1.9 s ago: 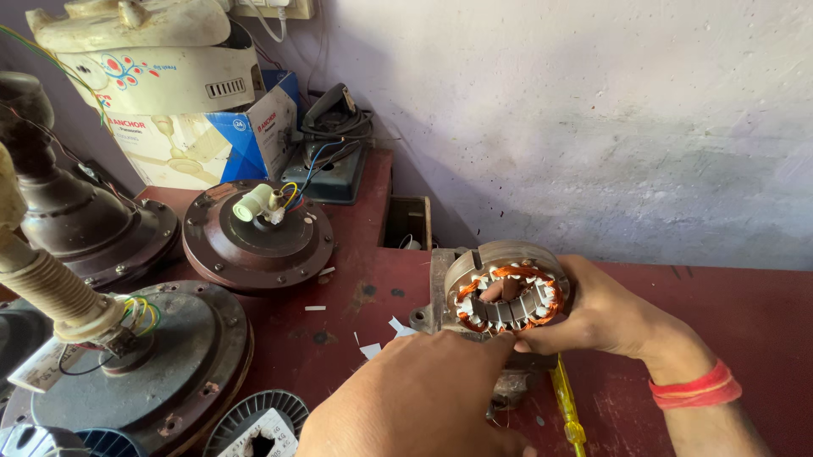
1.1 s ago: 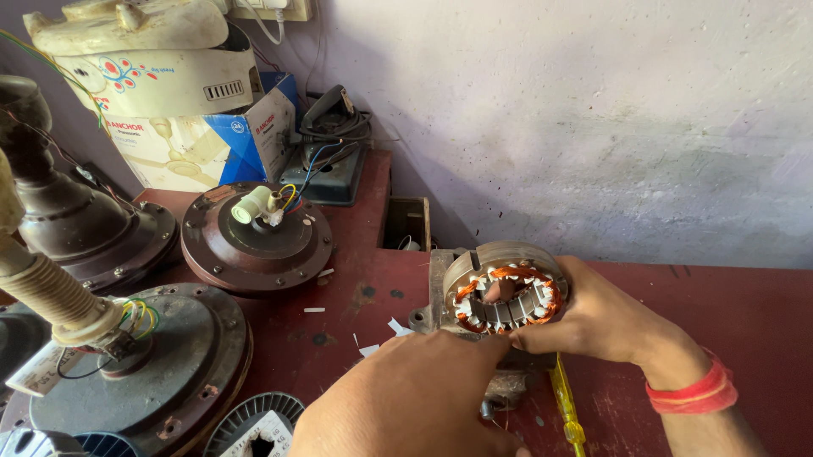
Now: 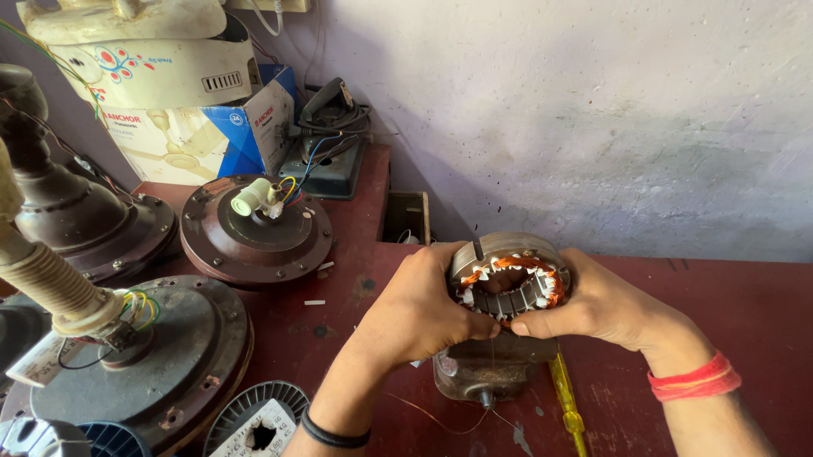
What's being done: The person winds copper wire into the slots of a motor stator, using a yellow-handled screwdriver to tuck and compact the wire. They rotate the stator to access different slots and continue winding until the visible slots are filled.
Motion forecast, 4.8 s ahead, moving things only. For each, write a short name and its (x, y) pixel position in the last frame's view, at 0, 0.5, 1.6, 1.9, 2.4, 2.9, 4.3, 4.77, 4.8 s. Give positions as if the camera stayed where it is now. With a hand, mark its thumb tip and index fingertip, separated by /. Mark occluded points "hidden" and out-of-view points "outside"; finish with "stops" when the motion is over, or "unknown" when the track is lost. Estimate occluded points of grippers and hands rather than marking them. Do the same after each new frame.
thin copper wire strand: (492, 377) (498, 378) (496, 368) (472, 386) (466, 399) (471, 396) (468, 374) (472, 380) (472, 380)
left hand: (492, 336)/(490, 277) (507, 340)/(501, 283) (498, 340)/(496, 287) (504, 337)/(504, 287) (498, 345)/(508, 278) (504, 343)/(508, 281) (485, 376)/(454, 398) (467, 395)/(457, 412) (465, 396)/(457, 413)
right hand: (525, 329)/(494, 287) (543, 380)/(579, 380) outside (548, 333)/(556, 245) (513, 331)/(510, 258) (519, 327)/(501, 263) (513, 329)/(499, 292) (518, 329)/(501, 283) (519, 329)/(501, 284)

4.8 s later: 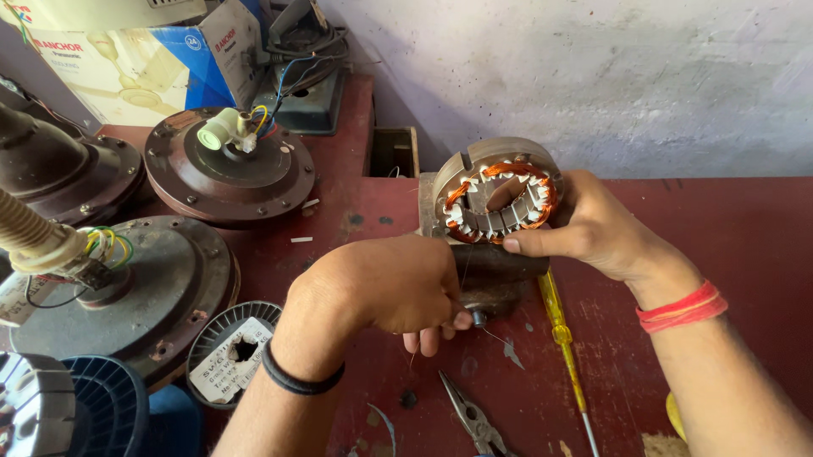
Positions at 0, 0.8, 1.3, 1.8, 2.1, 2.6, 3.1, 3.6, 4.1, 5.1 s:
thin copper wire strand: (460, 289) (473, 283) (476, 275) stops
left hand: (455, 317)/(447, 334) (474, 296)/(449, 321) (471, 277)/(445, 229) (476, 252)/(476, 190) (485, 250)/(476, 203) (486, 256)/(481, 204) (486, 258)/(485, 197) (490, 256)/(486, 194) (490, 254)/(485, 199) (502, 239)/(506, 173)
right hand: (509, 250)/(492, 207) (502, 254)/(490, 210) (502, 248)/(490, 200) (508, 249)/(484, 200) (517, 258)/(489, 209) (503, 248)/(480, 190) (509, 245)/(480, 192) (503, 241)/(479, 189) (506, 246)/(480, 196) outside/(743, 91)

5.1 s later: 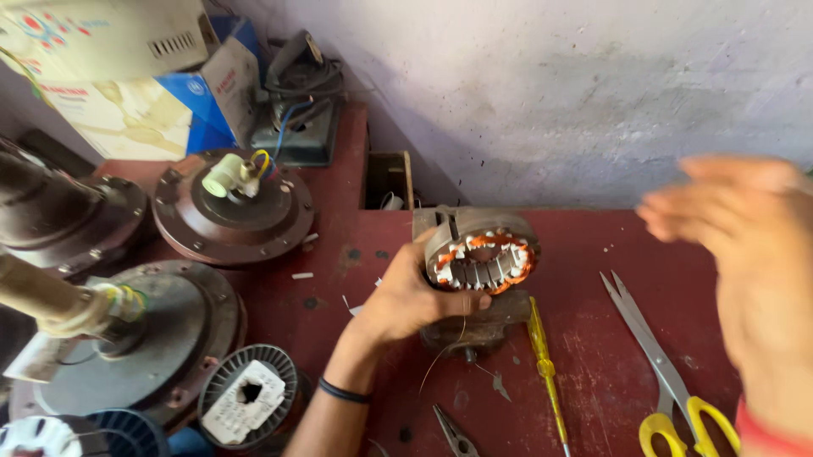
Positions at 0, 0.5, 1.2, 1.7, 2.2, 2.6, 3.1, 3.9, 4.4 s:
thin copper wire strand: (460, 333) (454, 316) (470, 363) (488, 398) (475, 315) (471, 301) (464, 303) (477, 309) (470, 312)
left hand: (487, 306)/(490, 241) (491, 294)/(488, 233) (468, 321)/(425, 233) outside/(527, 455) (470, 319)/(491, 363) (474, 295)/(503, 324) (466, 300)/(503, 326) (482, 308)/(511, 342) (479, 310)/(505, 341)
right hand: (755, 182)/(694, 178) (455, 328)/(448, 335) (501, 403)/(492, 394) (485, 354)/(482, 326) (493, 316)/(492, 307) (549, 297)/(552, 225) (529, 305)/(499, 272) (511, 302)/(491, 265) (495, 306)/(479, 284)

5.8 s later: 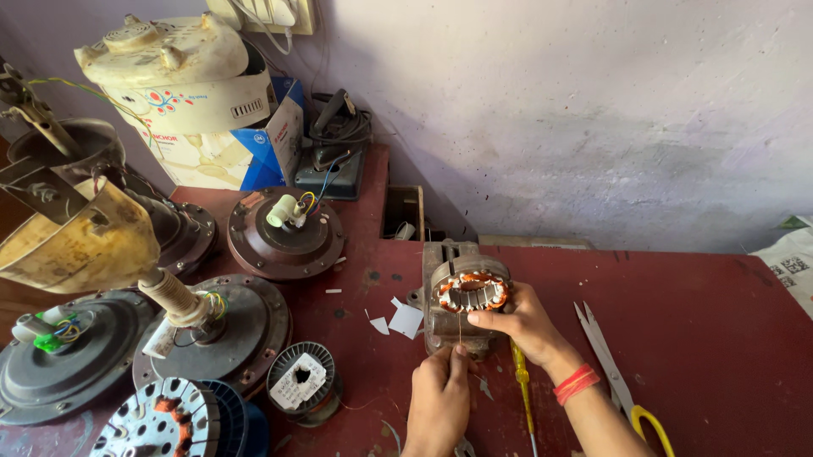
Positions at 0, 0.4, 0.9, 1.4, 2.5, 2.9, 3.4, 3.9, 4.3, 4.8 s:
thin copper wire strand: (460, 339) (459, 349) (442, 381) (446, 383) (456, 348) (445, 394) (460, 398) (467, 331) (467, 329) (457, 313)
left hand: (460, 345)/(474, 375) (458, 368)/(462, 392) (440, 449)/outside outside (457, 359)/(472, 379) outside (450, 438)/(449, 440) (464, 333)/(464, 353) (461, 327)/(468, 340) (458, 308)/(468, 337)
right hand: (472, 321)/(465, 297) (472, 323)/(462, 300) (473, 332)/(462, 301) (476, 325)/(464, 301) (476, 318)/(469, 295) (479, 342)/(472, 298) (481, 362)/(480, 341) (480, 322)/(485, 319) (484, 338)/(499, 332) (503, 309)/(488, 273)

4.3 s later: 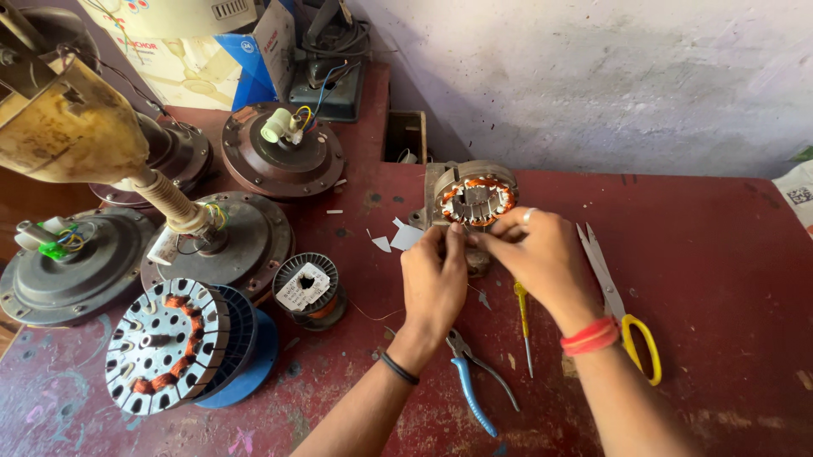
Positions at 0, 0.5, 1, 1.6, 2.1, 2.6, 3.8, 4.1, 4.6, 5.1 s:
thin copper wire strand: (462, 230) (453, 214) (448, 217) (452, 227) (453, 231) (449, 235) (464, 216) (465, 219) (449, 260) (449, 260)
left hand: (456, 223)/(463, 239) (454, 207)/(463, 238) (453, 213)/(464, 232) (456, 224)/(467, 246) (455, 232)/(465, 252) (450, 237)/(461, 257) (474, 252)/(467, 209) (479, 254)/(472, 215) (461, 218)/(437, 166) (468, 225)/(465, 195)
right hand: (479, 239)/(493, 235) (498, 209)/(486, 177) (490, 223)/(474, 193) (477, 224)/(467, 196) (475, 229)/(465, 201) (473, 230)/(464, 202) (480, 231)/(466, 194) (482, 227)/(470, 196) (480, 227)/(474, 197) (486, 218)/(487, 187)

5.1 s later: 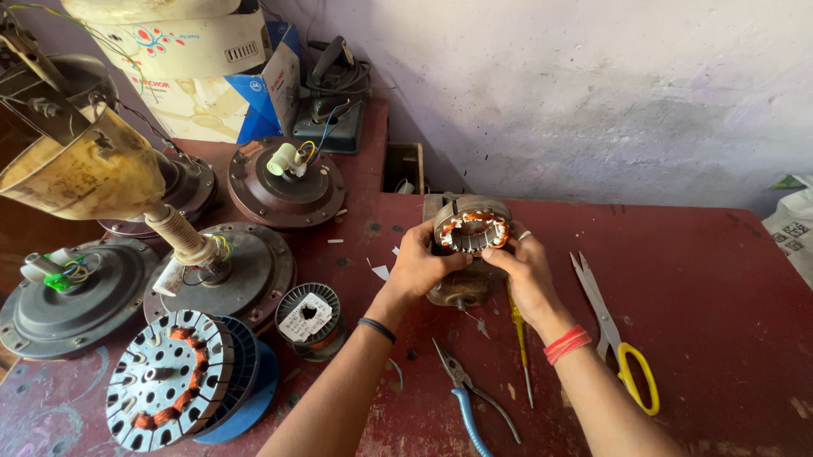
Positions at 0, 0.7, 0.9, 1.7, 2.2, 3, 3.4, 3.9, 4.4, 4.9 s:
thin copper wire strand: (457, 289) (466, 278) (468, 276) (454, 284) (461, 294) (458, 302) (455, 302) stops
yellow-handled screwdriver: (520, 330) (520, 330) (520, 330) (520, 330) (520, 330) (520, 330) (520, 330) (519, 324) (599, 335) (553, 306)
right hand: (487, 252)/(487, 221) (483, 259)/(485, 235) (485, 256)/(484, 238) (443, 289)/(430, 292) (458, 306)/(441, 310) (455, 318)/(439, 323) (452, 323)/(435, 327) (508, 352)/(528, 347) (529, 297)/(540, 294) (499, 275)/(511, 277)

